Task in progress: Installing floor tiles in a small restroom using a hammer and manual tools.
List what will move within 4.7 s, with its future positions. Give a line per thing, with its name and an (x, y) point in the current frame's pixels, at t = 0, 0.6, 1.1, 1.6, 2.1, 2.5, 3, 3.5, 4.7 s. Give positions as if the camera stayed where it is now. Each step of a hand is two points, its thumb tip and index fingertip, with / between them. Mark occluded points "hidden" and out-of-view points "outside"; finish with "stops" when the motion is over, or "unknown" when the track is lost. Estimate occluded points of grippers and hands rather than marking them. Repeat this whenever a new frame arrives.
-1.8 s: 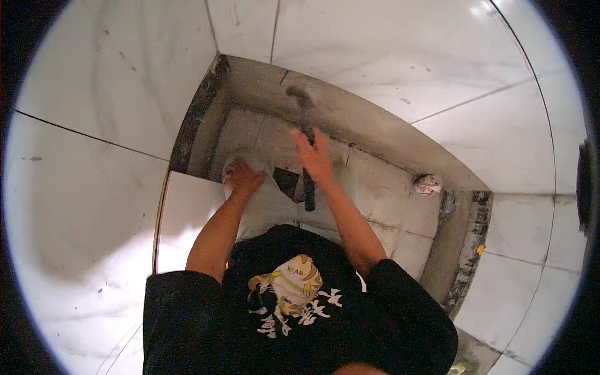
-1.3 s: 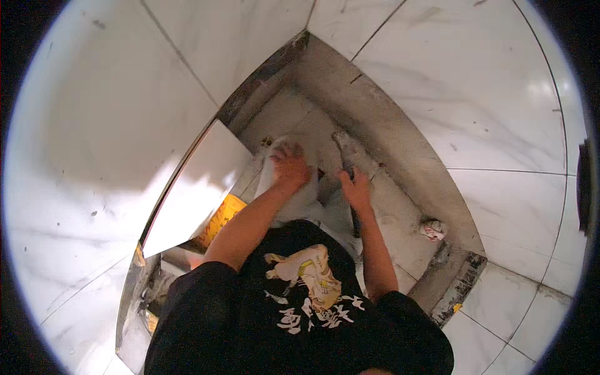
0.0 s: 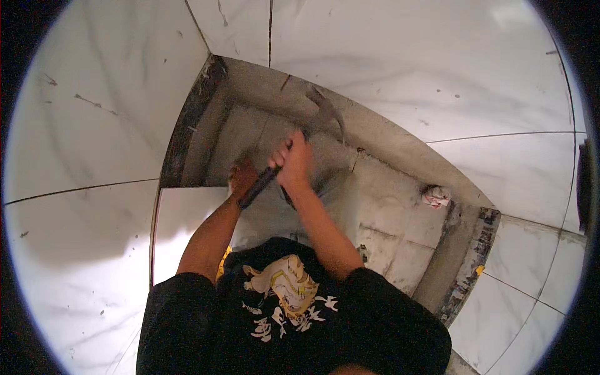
claw hammer with black handle: (291, 151) (322, 148) (324, 134) (339, 120) (325, 126) (308, 125) (312, 125) (307, 149) (319, 178)
left hand: (265, 174)/(245, 156) (255, 207)/(238, 186) (267, 210)/(243, 184) (273, 180)/(245, 155) (271, 175)/(245, 153) (273, 176)/(244, 151) (273, 177)/(247, 150) (272, 176)/(251, 151) (263, 152)/(248, 140)
right hand: (291, 131)/(290, 144) (306, 141)/(309, 147) (310, 131)/(323, 129) (313, 125)/(327, 117) (304, 128)/(319, 125) (297, 126)/(313, 118) (309, 132)/(320, 122) (291, 148)/(303, 147) (312, 151)/(322, 161)

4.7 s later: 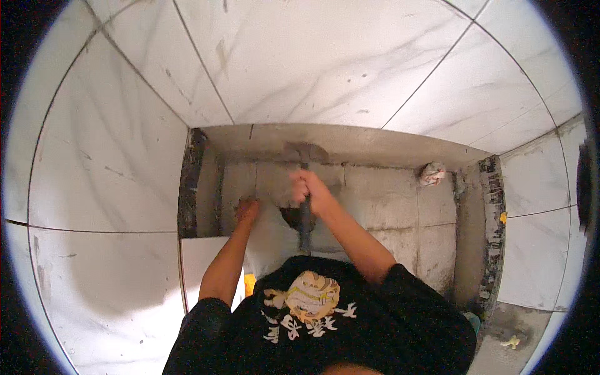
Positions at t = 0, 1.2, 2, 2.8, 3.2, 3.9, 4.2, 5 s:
claw hammer with black handle: (305, 195) (313, 208) (286, 158) (298, 202) (290, 190) (276, 181) (297, 207) (258, 205)
left hand: (261, 196)/(246, 190) (264, 207)/(255, 194) (267, 207)/(242, 200) (272, 210)/(247, 197) (274, 209)/(254, 197) (276, 208)/(256, 192) (271, 213)/(248, 199) (264, 209)/(246, 206)
right hand: (291, 176)/(302, 180) (307, 189)/(312, 196) (272, 165)/(280, 155) (288, 179)/(291, 183) (284, 169)/(287, 175) (276, 162)/(284, 168) (282, 196)/(285, 195) (232, 197)/(241, 197)

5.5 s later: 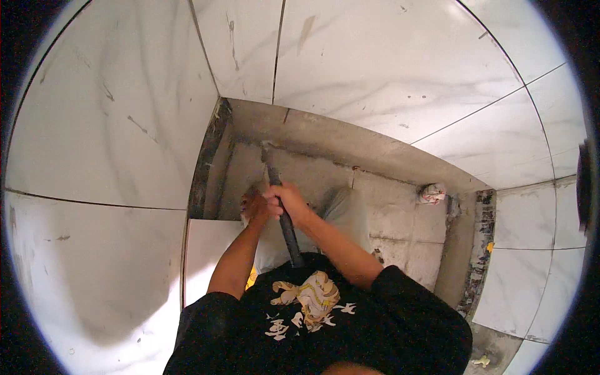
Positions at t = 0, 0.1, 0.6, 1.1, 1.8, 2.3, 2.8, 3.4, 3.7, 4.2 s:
claw hammer with black handle: (280, 199) (290, 204) (279, 182) (300, 183) (261, 185) (285, 176) (319, 187) (330, 218) (331, 214) (327, 212)
left hand: (275, 195)/(252, 191) (274, 198)/(253, 192) (276, 199)/(255, 186) (269, 198)/(257, 192) (270, 199)/(247, 187) (278, 197)/(257, 187) (272, 192)/(258, 182) (263, 103)/(262, 109) (262, 102)/(262, 107) (272, 116)/(274, 120)
right hand: (269, 190)/(277, 192) (282, 185)/(289, 189) (275, 169)/(280, 174) (286, 174)/(291, 176) (253, 173)/(260, 173) (290, 159)/(295, 167) (307, 186)/(312, 188) (324, 210)/(323, 214) (324, 207)/(318, 212) (319, 210)/(320, 214)

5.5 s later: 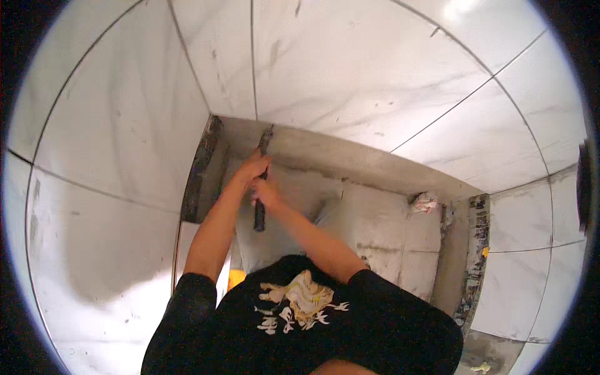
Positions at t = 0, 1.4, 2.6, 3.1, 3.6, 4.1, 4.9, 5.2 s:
claw hammer with black handle: (262, 175) (260, 173) (252, 173) (251, 168) (258, 166) (261, 170) (260, 167) (253, 168)
left hand: (269, 154)/(267, 161) (270, 211)/(267, 212) (257, 209)/(253, 208) (265, 206)/(260, 197) (276, 197)/(267, 192) (280, 201)/(271, 189) (279, 202)/(273, 196) (263, 207)/(256, 195)
right hand: (251, 179)/(253, 180) (253, 169)/(255, 177) (247, 168)/(251, 173) (245, 170)/(244, 174) (247, 163)/(252, 166) (253, 173)/(256, 176) (249, 163)/(253, 167) (244, 167)/(248, 172)

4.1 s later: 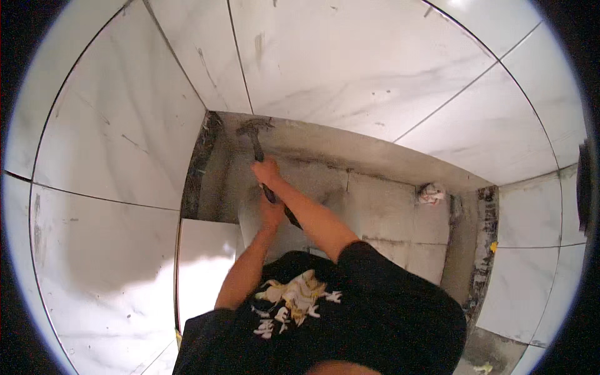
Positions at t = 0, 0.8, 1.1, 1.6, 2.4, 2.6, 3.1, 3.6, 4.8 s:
claw hammer with black handle: (262, 164) (259, 162) (254, 163) (254, 162) (251, 162) (256, 165) (252, 168) (256, 175) (250, 184)
left hand: (282, 195)/(272, 183) (279, 197)/(273, 190) (264, 201)/(257, 189) (270, 197)/(264, 190) (264, 205)/(260, 198) (270, 205)/(268, 199) (255, 205)/(251, 204) (258, 206)/(254, 201) (251, 213)/(248, 207)
right hand: (254, 168)/(257, 170) (249, 158)/(253, 162) (244, 162)/(248, 167) (247, 162)/(250, 165) (244, 164)/(244, 167) (248, 164)/(249, 168) (245, 167)/(245, 169) (250, 176)/(251, 178) (246, 183)/(246, 186)

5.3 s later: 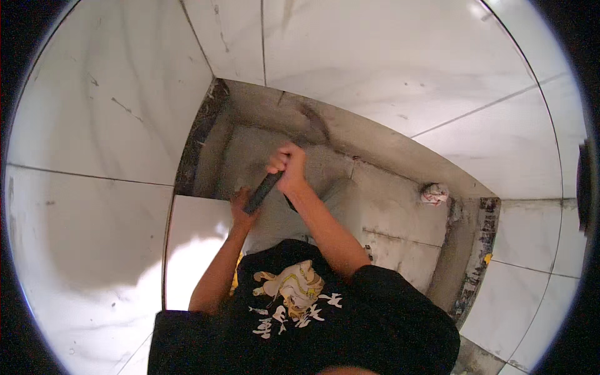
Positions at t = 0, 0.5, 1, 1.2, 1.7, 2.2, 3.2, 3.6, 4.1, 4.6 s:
claw hammer with black handle: (284, 164) (267, 158) (281, 158) (308, 165) (286, 158) (302, 157) (255, 155) (258, 162) (288, 163) (281, 154)
left hand: (258, 198)/(249, 187) (266, 190)/(255, 174) (271, 191)/(257, 173) (270, 194)/(253, 174) stops
right hand: (283, 151)/(291, 157) (261, 148)/(266, 152) (284, 148)/(292, 154) (305, 147)/(311, 156) (289, 148)/(297, 156) (289, 150)/(298, 157) (244, 148)/(248, 151) (245, 152)/(248, 152) (293, 148)/(294, 153) (284, 148)/(285, 149)

